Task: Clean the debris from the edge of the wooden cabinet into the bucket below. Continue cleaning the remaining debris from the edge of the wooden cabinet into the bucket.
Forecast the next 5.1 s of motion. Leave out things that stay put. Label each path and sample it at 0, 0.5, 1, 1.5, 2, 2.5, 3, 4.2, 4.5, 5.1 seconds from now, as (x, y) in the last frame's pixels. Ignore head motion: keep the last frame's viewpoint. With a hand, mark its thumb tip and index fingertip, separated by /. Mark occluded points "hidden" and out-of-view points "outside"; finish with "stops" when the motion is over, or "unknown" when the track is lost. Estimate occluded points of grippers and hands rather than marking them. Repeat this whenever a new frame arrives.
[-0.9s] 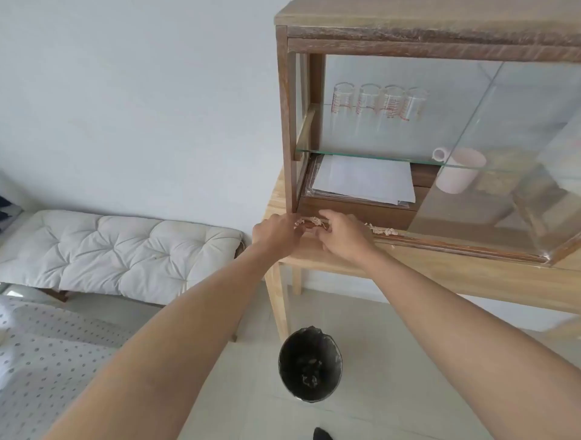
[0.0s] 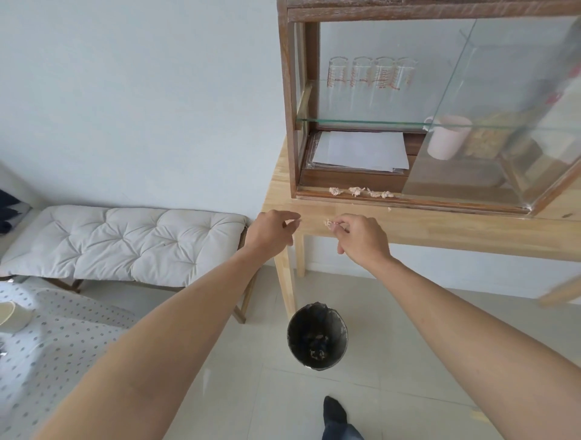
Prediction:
small pale debris scrap: (291, 221) (293, 277) (307, 325) hidden hidden hidden hidden hidden hidden hidden
small pale debris scrap: (330, 223) (332, 288) (322, 331) hidden hidden hidden hidden hidden hidden hidden
small pale debris scrap: (335, 191) (335, 191) (335, 191) (335, 191) (335, 191) (332, 192) (324, 211) (322, 256) (314, 282) hidden
small pale debris scrap: (355, 191) (355, 191) (355, 191) (355, 191) (355, 191) (356, 191) (358, 216) (348, 271) (338, 283) hidden
left hand: (295, 218)/(299, 215) (299, 273)/(303, 269) (304, 282)/(302, 272) (311, 231)/(307, 218) (336, 196)/(330, 180) (335, 188)/(334, 186) (332, 211)/(322, 204) (312, 257)/(316, 260) (306, 282)/(308, 283) (306, 265)/(305, 255)
right hand: (334, 224)/(329, 227) (336, 288)/(334, 294) (340, 296)/(341, 290) (353, 240)/(354, 234) (359, 199)/(362, 190) (358, 192)/(356, 194) (359, 218)/(357, 219) (347, 271)/(347, 275) (337, 284)/(337, 287) (344, 271)/(347, 266)

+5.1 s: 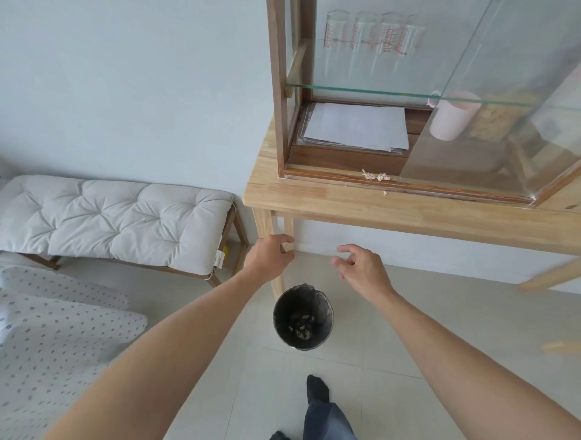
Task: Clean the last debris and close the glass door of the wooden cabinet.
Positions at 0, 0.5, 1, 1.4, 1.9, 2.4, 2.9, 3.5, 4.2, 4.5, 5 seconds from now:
small pale debris scrap: (369, 175) (369, 175) (369, 175) (365, 175) (359, 187) hidden hidden (296, 262) hidden hidden hidden
small pale debris scrap: (382, 177) (382, 177) (382, 177) (384, 178) (381, 189) (386, 200) (365, 227) (320, 280) hidden hidden hidden
left hand: (293, 249)/(292, 238) (304, 199)/(302, 189) (355, 173)/(352, 164) (374, 171)/(370, 168) (357, 175)/(360, 178) (366, 193)/(354, 192) (336, 218)/(329, 222) (303, 264)/(298, 261) (280, 193)/(275, 178) (296, 161)/(263, 117) (308, 162)/(273, 115)
right hand: (333, 257)/(336, 251) (357, 204)/(358, 201) (380, 174)/(381, 168) (384, 173)/(383, 172) (384, 186)/(380, 189) (389, 198)/(385, 200) (365, 227)/(361, 231) (321, 276)/(322, 273) (366, 212)/(362, 209) (462, 158)/(466, 129) (468, 146)/(488, 73)

